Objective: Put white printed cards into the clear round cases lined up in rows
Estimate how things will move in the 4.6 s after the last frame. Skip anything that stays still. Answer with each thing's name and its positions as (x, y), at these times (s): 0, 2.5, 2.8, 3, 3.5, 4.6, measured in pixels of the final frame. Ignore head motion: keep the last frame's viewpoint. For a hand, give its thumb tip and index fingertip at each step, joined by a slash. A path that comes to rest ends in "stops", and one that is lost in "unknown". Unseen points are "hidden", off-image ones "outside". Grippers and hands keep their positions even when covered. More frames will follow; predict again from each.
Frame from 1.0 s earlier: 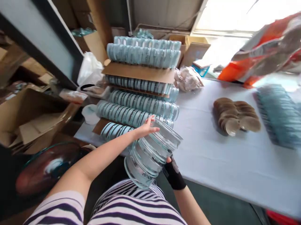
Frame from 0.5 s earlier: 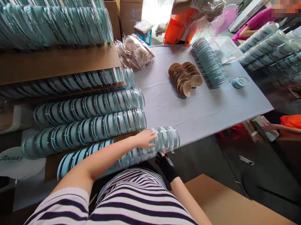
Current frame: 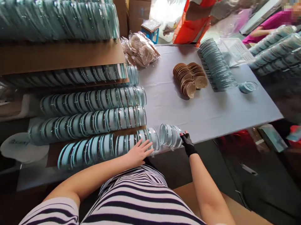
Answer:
short stack of clear round cases: (163, 137) (138, 137) (136, 133) (127, 136) stops
long row of clear round cases: (100, 150) (90, 149) (68, 154) (68, 154) (68, 154) (70, 157)
left hand: (145, 163)/(154, 150) (41, 166)/(56, 159) (38, 167)/(43, 161) (84, 166)/(89, 164) (77, 161)/(84, 156) (65, 166)/(52, 158)

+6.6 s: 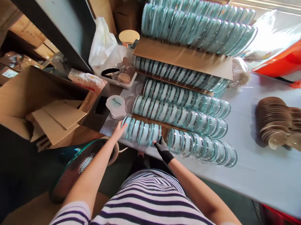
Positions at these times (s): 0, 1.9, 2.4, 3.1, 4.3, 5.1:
short stack of clear round cases: (215, 151) (230, 160) (217, 155) (204, 152) (214, 153) (214, 153)
long row of clear round cases: (153, 136) (156, 136) (156, 136) (158, 135) stops
left hand: (126, 124)/(124, 122) (232, 161)/(243, 165) (176, 157)/(188, 158) (180, 154)/(190, 148) (135, 129)/(131, 119) (130, 122)/(132, 117)
right hand: (152, 141)/(154, 133) (201, 176)/(200, 178) (236, 153)/(238, 154) (219, 156)/(221, 156) (174, 146)/(177, 135) (137, 116)/(139, 117)

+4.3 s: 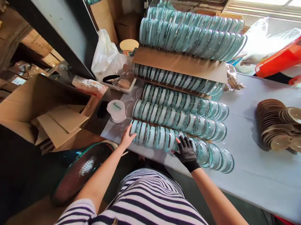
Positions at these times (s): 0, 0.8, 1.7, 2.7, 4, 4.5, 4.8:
left hand: (134, 132)/(131, 123) (130, 125)/(132, 120) (136, 125)/(134, 119) (140, 130)/(142, 124) (148, 141)/(150, 130) (150, 141)/(153, 130) (157, 143)/(160, 132)
right hand: (173, 149)/(176, 139) (137, 120)/(138, 121) (136, 134)/(138, 134) (140, 147)/(140, 150) (152, 132)/(152, 131) (153, 146)/(153, 146) (162, 127)/(162, 126)

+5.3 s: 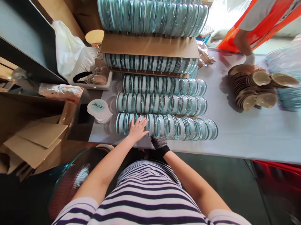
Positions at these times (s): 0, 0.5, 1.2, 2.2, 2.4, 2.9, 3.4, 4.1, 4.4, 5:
left hand: (147, 131)/(149, 120) (158, 133)/(159, 121) (160, 132)/(161, 120) (168, 133)/(170, 121) (178, 135)/(177, 121) (178, 135)/(178, 122) (183, 137)/(184, 123) (188, 136)/(188, 124) (192, 137)/(192, 124) (199, 139)/(198, 125)
right hand: (152, 139)/(151, 139) (160, 116)/(160, 115) (164, 134)/(164, 134) (170, 139)/(169, 139) (181, 123)/(181, 123) (182, 133)/(181, 132) (190, 134)/(187, 134) (191, 144)/(187, 143) (196, 139)/(192, 139) (203, 131)/(200, 131)

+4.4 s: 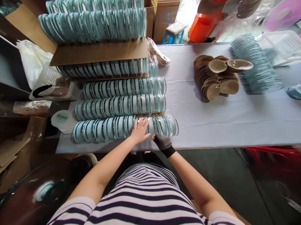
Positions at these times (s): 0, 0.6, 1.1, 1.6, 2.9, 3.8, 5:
stack of white printed cards: (63, 119) (63, 119) (63, 119) (63, 119) (63, 119) (61, 116) (139, 122)
left hand: (150, 133)/(150, 120) (158, 133)/(158, 120) (159, 131)/(160, 118) (165, 131)/(167, 121) (126, 131)/(124, 121) (59, 120)/(58, 119) (138, 125)/(139, 122)
right hand: (154, 134)/(154, 134) (161, 126)/(161, 125) (169, 133)/(168, 131) (169, 117)/(168, 116) (151, 133)/(153, 134) (69, 115)/(74, 109) (157, 129)/(156, 128)

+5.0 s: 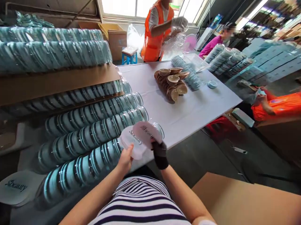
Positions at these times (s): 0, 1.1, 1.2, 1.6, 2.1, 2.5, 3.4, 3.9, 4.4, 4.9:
stack of white printed cards: (133, 140) (150, 121) (150, 121) (152, 122) (149, 124) (143, 120) (145, 123) (143, 130) (134, 123) (136, 126)
white printed card: hidden hidden hidden hidden (154, 121) (167, 136) hidden hidden hidden hidden
white printed card: hidden hidden hidden hidden hidden hidden hidden (147, 127) (159, 141) (148, 139)
left hand: (133, 143)/(132, 140) (149, 121)/(149, 120) (149, 121)/(149, 120) (151, 122)/(151, 120) (151, 125)/(150, 122) (144, 122)/(142, 120) (144, 124)/(144, 122) (144, 130)/(142, 127) (133, 125)/(133, 122) (135, 126)/(136, 124)
right hand: (152, 139)/(149, 138) (160, 135)/(160, 137) (161, 136)/(160, 137) (159, 135)/(157, 138) (159, 126)/(159, 119) (174, 139)/(171, 138) (151, 141)/(150, 143) (154, 129)/(155, 122) (164, 143)/(165, 145) (149, 145)/(150, 145)

